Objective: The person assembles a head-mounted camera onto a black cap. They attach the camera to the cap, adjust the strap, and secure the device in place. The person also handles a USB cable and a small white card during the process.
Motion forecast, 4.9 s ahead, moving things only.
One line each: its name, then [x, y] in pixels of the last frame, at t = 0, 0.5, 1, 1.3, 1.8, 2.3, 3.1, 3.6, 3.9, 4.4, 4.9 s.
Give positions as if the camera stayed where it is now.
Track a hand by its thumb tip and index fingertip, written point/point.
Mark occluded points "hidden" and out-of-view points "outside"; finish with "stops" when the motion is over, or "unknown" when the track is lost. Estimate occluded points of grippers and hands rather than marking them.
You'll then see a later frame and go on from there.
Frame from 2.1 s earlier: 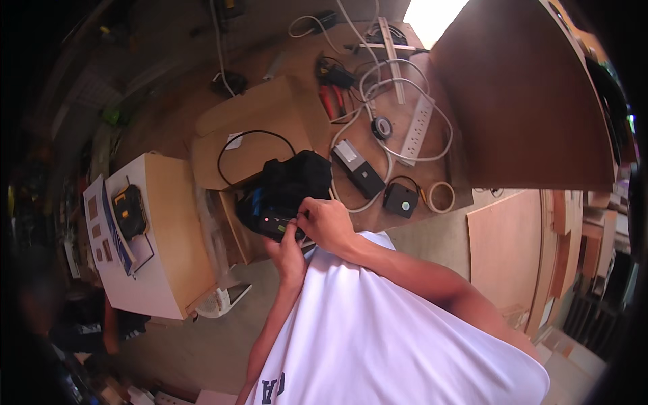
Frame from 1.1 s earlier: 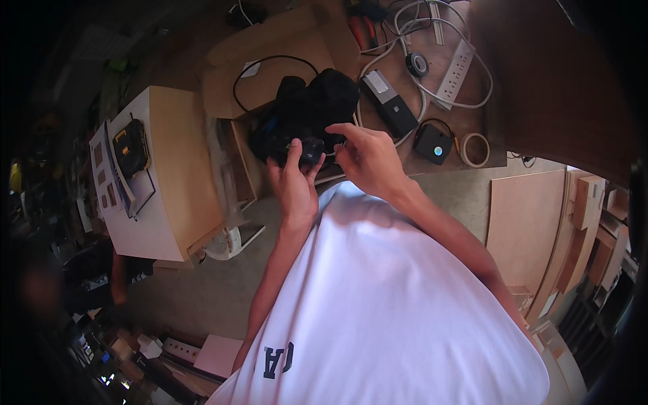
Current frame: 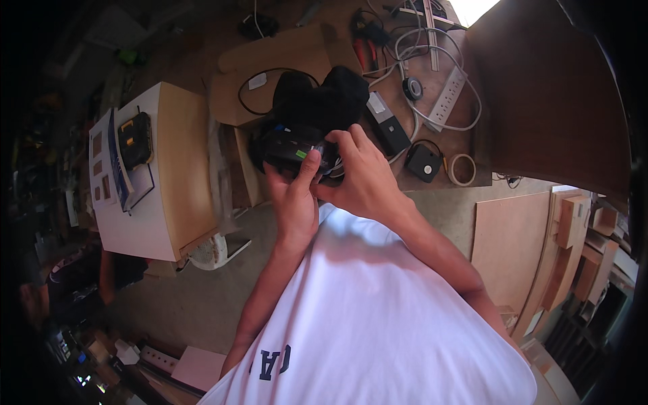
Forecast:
black dual-lens camera: [298, 154] [299, 153] [340, 86] [368, 49] [359, 49] [358, 58] [359, 70] [360, 56] [356, 45] [318, 38] [282, 75]
black cap: [322, 101] [324, 106] [326, 133] [352, 107] [355, 97] [357, 103] [358, 117] [372, 118] [366, 108] [369, 84] [331, 119]
left hand: [307, 151]/[291, 135] [303, 150]/[287, 140] [302, 116]/[250, 51] [322, 63]/[308, 20] [281, 24]/[306, 24] [332, 25]/[338, 11] [374, 57]/[360, 37] [365, 56]/[360, 37] [368, 48]/[362, 26] [323, 3]/[315, 5] [288, 53]/[266, 42]
right hand: [325, 180]/[330, 139] [318, 181]/[318, 144] [375, 108]/[366, 85] [404, 72]/[386, 51] [399, 68]/[381, 46] [393, 74]/[375, 50] [385, 87]/[376, 64] [380, 77]/[369, 50] [373, 75]/[371, 36] [365, 24]/[367, 5] [310, 49]/[298, 37]

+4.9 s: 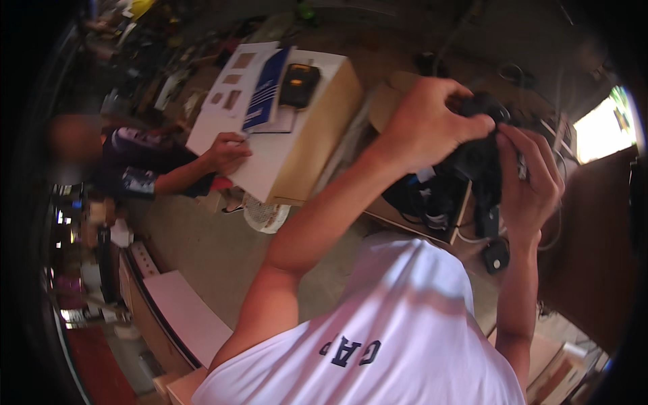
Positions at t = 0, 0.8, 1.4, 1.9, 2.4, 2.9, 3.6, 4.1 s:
black dual-lens camera: [474, 137] [370, 126] [371, 139] [369, 117] [437, 119] [424, 128] [465, 147] [464, 149]
black cap: [486, 187] [423, 140] [424, 150] [421, 135] [462, 152] [466, 154] [487, 175] [482, 194]
black power bank with white label: [489, 221] [486, 199] [535, 228] [492, 235] [395, 206] [423, 217] stops
left hand: [487, 127]/[468, 103] [367, 111]/[365, 97] [369, 125]/[368, 112] [367, 100]/[366, 91] [444, 117]/[446, 90] [428, 125]/[426, 101] [467, 131]/[464, 109] [468, 129]/[463, 110]
right hand: [502, 136]/[502, 124] [465, 213]/[497, 199] [502, 234]/[553, 224] [479, 251]/[502, 223] [400, 219]/[386, 201] [440, 197]/[439, 193] [486, 144]/[485, 117] [484, 141]/[473, 133]

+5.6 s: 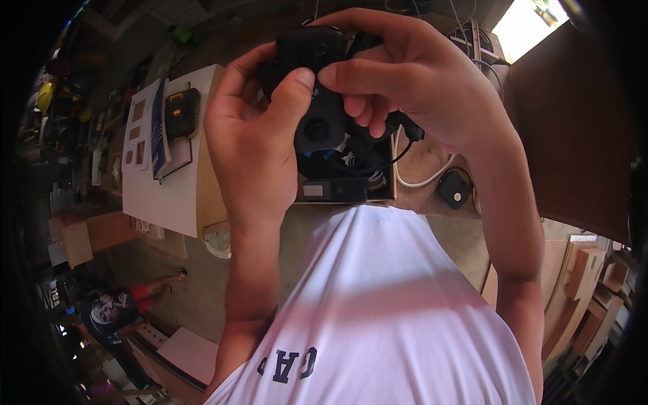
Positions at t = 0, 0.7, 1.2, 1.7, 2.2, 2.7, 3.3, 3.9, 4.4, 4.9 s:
black dual-lens camera: [316, 89] [318, 84] [317, 98] [312, 110] [300, 112] [303, 112] [317, 111] [330, 103] [319, 42] [259, 180]
black cap: [375, 127] [374, 131] [385, 137] [385, 144] [389, 137] [354, 48] [368, 41] [367, 86] [374, 67] [314, 159]
left hand: [300, 69]/[286, 47] [304, 72]/[280, 40] [293, 63]/[291, 49] [280, 64]/[269, 51] [256, 74]/[252, 55] [280, 95]/[252, 50] [307, 100]/[277, 44] [331, 98]/[338, 48] [268, 106]/[249, 78] [233, 188]/[258, 164]
right hand: [325, 66]/[309, 54] [331, 50]/[304, 42] [328, 57]/[321, 67] [329, 41]/[307, 65] [326, 53]/[283, 37] [360, 117]/[316, 77] [362, 127]/[333, 89] [347, 128]/[317, 53] [351, 83]/[364, 43] [319, 221]/[314, 181]

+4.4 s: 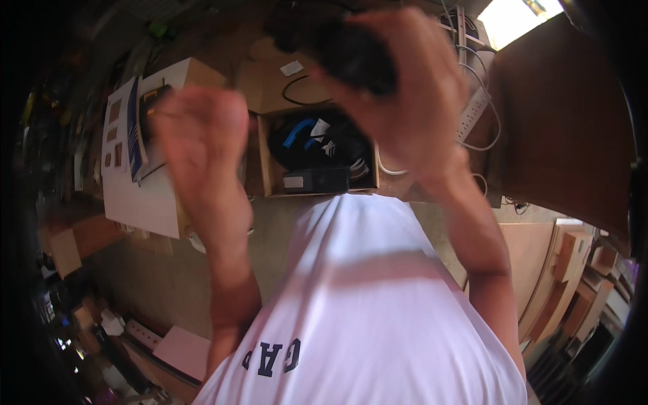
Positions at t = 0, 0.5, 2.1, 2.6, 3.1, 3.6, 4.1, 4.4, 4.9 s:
black dual-lens camera: [294, 30] [237, 176] [264, 105] [243, 93] [222, 86] [230, 97] [238, 107] [218, 96] [220, 95]
black cap: [354, 56] [293, 152] [325, 157] [299, 174] [280, 172] [293, 165] [293, 177] [275, 159] [273, 174]
left hand: [238, 105]/[219, 74] [211, 187]/[235, 159] [251, 129]/[293, 118] [241, 130]/[273, 112] [231, 121]/[246, 94] [247, 130]/[252, 99] [254, 137]/[265, 107] [237, 124]/[246, 103] [243, 131]/[243, 108]
right hand: [329, 74]/[343, 30] [300, 217]/[292, 177] [321, 109]/[286, 130] [348, 103]/[309, 121] [328, 104]/[312, 129] [329, 98]/[309, 115] [344, 132]/[312, 132] [314, 118]/[294, 118] [301, 141]/[274, 123]

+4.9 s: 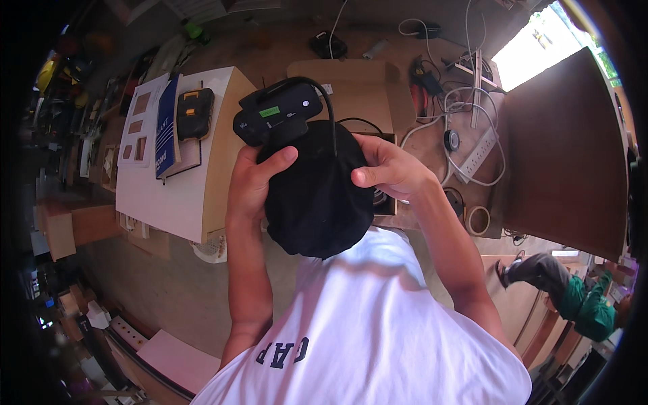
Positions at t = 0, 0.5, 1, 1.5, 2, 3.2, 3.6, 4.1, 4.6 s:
black dual-lens camera: [276, 111] [293, 124] [297, 122] [311, 110] [312, 112] [309, 95] [314, 86] hidden hidden
black cap: [317, 192] [322, 204] [333, 206] [341, 197] [342, 190] [343, 187] [338, 168] [338, 160] [324, 106]
left hand: [294, 149]/[291, 127] [272, 142]/[296, 135] [265, 136]/[299, 121] [278, 124]/[312, 110] [299, 137]/[307, 114] [308, 127]/[315, 115] [298, 107]/[331, 113] [273, 153]/[303, 121] [258, 91]/[301, 67]
right hand: [354, 167]/[320, 146] [334, 159]/[318, 138] [344, 139]/[342, 90] [352, 123]/[348, 77] [359, 126]/[352, 86] [373, 137]/[347, 127] [397, 142]/[365, 138] [404, 126]/[372, 120] [419, 113]/[393, 115]

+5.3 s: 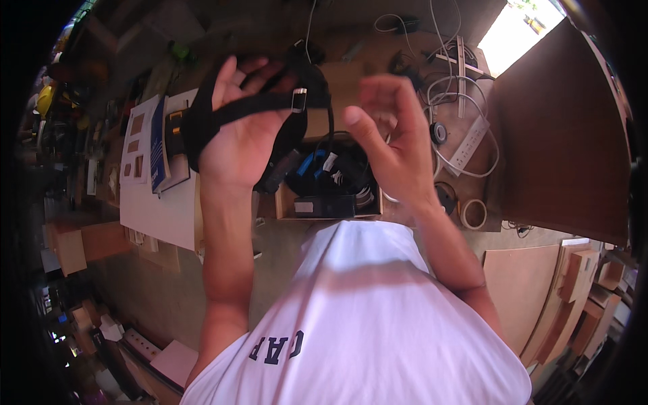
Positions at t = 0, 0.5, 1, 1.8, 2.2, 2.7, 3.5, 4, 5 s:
black dual-lens camera: [278, 170] hidden hidden hidden hidden hidden hidden hidden [368, 70]
black cap: [253, 106] [243, 108] [176, 108] [221, 128] [217, 159] [214, 179] [164, 141] [228, 104] [286, 137]
left hand: [219, 66]/[261, 57] [265, 87]/[272, 83] [280, 107]/[270, 92] [305, 144]/[288, 134] [312, 154]/[279, 145] [311, 164]/[284, 172] [240, 115]/[230, 93] [206, 121]/[212, 103] [218, 134]/[232, 115]
right hand: [337, 110]/[354, 91] [226, 62]/[251, 42] [175, 115]/[190, 110] [148, 134]/[152, 107] [138, 151]/[147, 124] [130, 154]/[138, 136] [218, 192]/[206, 162] [272, 225]/[253, 194] [370, 135]/[350, 108]

